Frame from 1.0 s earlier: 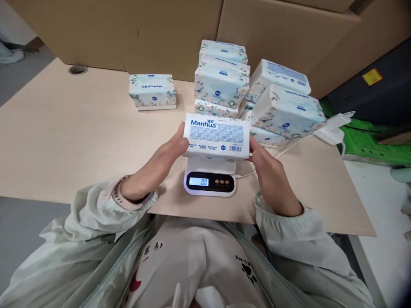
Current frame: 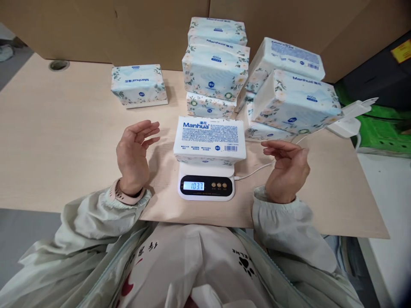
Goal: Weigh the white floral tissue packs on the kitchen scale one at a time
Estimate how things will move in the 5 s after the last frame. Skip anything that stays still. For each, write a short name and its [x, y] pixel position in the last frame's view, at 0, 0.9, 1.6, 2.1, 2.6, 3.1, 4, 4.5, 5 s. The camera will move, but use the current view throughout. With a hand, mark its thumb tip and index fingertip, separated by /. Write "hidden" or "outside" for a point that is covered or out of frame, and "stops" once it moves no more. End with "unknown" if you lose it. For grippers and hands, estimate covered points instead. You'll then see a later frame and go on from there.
white floral tissue pack: [210, 141] [210, 141] [210, 141] [210, 141] [210, 141] [210, 141] [125, 62] [131, 47] [131, 47]
left hand: [130, 127]/[149, 128] [132, 130]/[153, 131] [131, 130]/[154, 133] [134, 130]/[155, 136] [132, 129]/[155, 133] [145, 133]/[164, 134] [95, 58]/[100, 56] [108, 42]/[90, 13] unknown
right hand: [309, 147]/[271, 144] [309, 145]/[268, 146] [309, 147]/[267, 156] [311, 147]/[266, 156] [309, 147]/[266, 156] [297, 147]/[260, 150] unknown

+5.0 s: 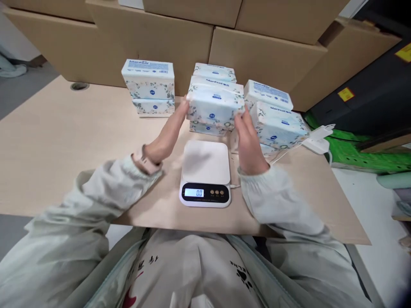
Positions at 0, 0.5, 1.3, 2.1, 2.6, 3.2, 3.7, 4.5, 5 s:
white floral tissue pack: [215, 104] [213, 147] [213, 147] [213, 147] [213, 147] [213, 147] [162, 117] [158, 118] [158, 118]
white floral tissue pack: [208, 128] [208, 128] [208, 128] [208, 128] [208, 128] [208, 128] [208, 128] [210, 118] [212, 120]
right hand: [233, 115]/[237, 101] [252, 173]/[248, 154] [263, 165]/[256, 167] [257, 169]/[254, 169] [259, 169]/[253, 170] [260, 168]/[250, 169] [190, 145]/[191, 121] [219, 121]/[225, 107] [234, 148]/[241, 118]

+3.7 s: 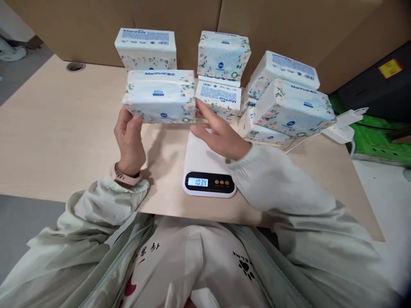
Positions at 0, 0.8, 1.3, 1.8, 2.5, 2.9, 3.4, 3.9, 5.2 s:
white floral tissue pack: [218, 98] [217, 100] [219, 101] [217, 138] [217, 138] [217, 138] [217, 137] [141, 45] [140, 67]
white floral tissue pack: [223, 56] [223, 56] [223, 56] [223, 56] [223, 56] [223, 56] [223, 56] [223, 56] [222, 66]
left hand: [143, 113]/[148, 112] [185, 89]/[188, 86] [173, 115]/[191, 95] [152, 138]/[168, 130] [155, 138]/[170, 138] [158, 138]/[172, 140] [169, 146]/[181, 134] unknown
right hand: [194, 130]/[194, 102] [228, 103]/[235, 86] [244, 135]/[255, 98] [271, 164]/[270, 144] [289, 160]/[266, 154] [288, 160]/[262, 156] [267, 161]/[251, 149] [183, 90]/[185, 52] [242, 61]/[249, 64]

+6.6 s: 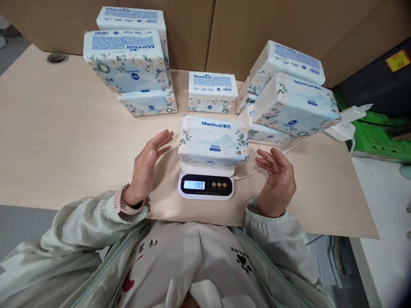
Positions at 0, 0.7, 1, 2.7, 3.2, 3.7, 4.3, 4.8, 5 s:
white floral tissue pack: [214, 140] [214, 140] [214, 140] [130, 116] [130, 124] stops
white floral tissue pack: [213, 92] [213, 92] [213, 92] [213, 92] [213, 92] [212, 81] [213, 141] stops
right hand: [288, 165]/[270, 150] [288, 167]/[270, 152] [289, 167]/[269, 152] [160, 138]/[161, 107] [235, 76]/[233, 67] [244, 95]/[244, 73] [277, 162]/[269, 145] [277, 157]/[262, 148] [274, 157]/[258, 150]

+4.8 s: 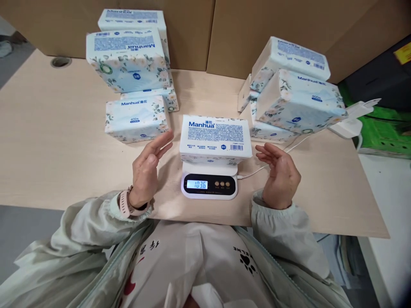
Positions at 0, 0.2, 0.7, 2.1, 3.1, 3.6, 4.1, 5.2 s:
white floral tissue pack: [216, 139] [216, 139] [216, 139] [102, 81] [114, 94] stops
white floral tissue pack: [300, 102] [300, 102] [300, 102] [300, 102] [276, 101] [212, 140] stops
left hand: [151, 157]/[168, 135] [153, 158]/[172, 136] [154, 158]/[172, 135] [76, 116]/[70, 87] unknown
right hand: [281, 155]/[265, 146] [278, 155]/[261, 148] [279, 156]/[259, 151] [142, 112]/[149, 74] [313, 151]/[319, 106] [268, 161]/[260, 140] [289, 156]/[272, 141] [294, 155]/[272, 141]

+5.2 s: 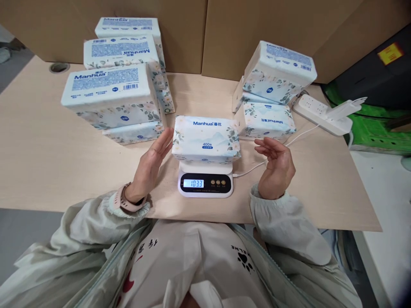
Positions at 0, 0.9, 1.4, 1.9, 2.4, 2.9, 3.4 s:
white floral tissue pack: [207, 139] [212, 91] [204, 81] [203, 86] stops
white floral tissue pack: [265, 121] [265, 121] [265, 121] [264, 121] [208, 138] stops
right hand: [284, 152]/[264, 140] [233, 102]/[229, 93] [217, 87]/[215, 84] [305, 122]/[291, 111] [242, 155]/[239, 130] [279, 147]/[256, 140] [278, 149]/[252, 143]

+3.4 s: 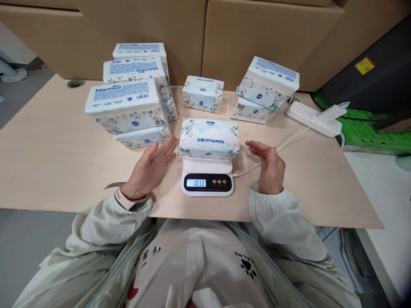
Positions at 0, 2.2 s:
right hand: [273, 147]/[250, 144] [286, 110]/[270, 93]

